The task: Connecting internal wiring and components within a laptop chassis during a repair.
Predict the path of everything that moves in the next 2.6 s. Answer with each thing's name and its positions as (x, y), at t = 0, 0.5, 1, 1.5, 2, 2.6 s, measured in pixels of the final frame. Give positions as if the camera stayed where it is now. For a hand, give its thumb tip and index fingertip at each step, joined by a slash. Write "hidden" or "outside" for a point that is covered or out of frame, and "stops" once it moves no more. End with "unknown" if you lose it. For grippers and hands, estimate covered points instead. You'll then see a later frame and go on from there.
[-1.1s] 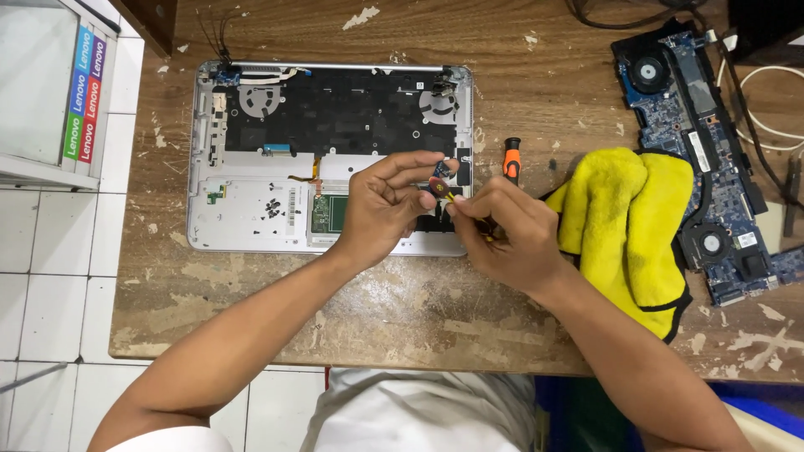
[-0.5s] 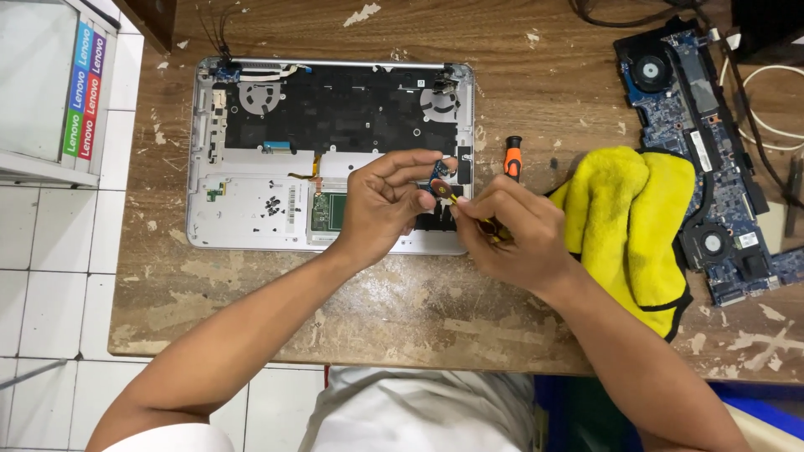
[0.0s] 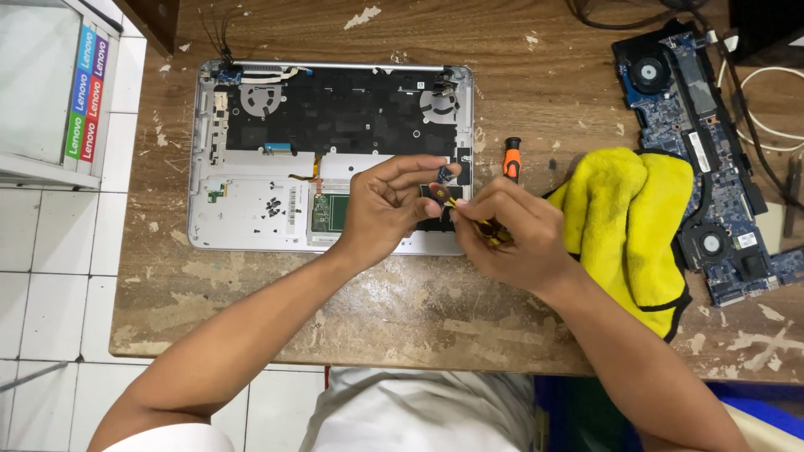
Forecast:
small blue circuit board: (442, 178) (444, 192) (444, 194) (439, 192) (441, 199) (434, 184)
left hand: (448, 203)/(446, 161) (450, 212)/(450, 171) (451, 215)/(452, 156) (433, 204)/(442, 148) (445, 215)/(448, 157) (425, 195)/(432, 136)
right hand: (454, 204)/(463, 219) (472, 198)/(468, 205) (465, 202)/(469, 216) stops

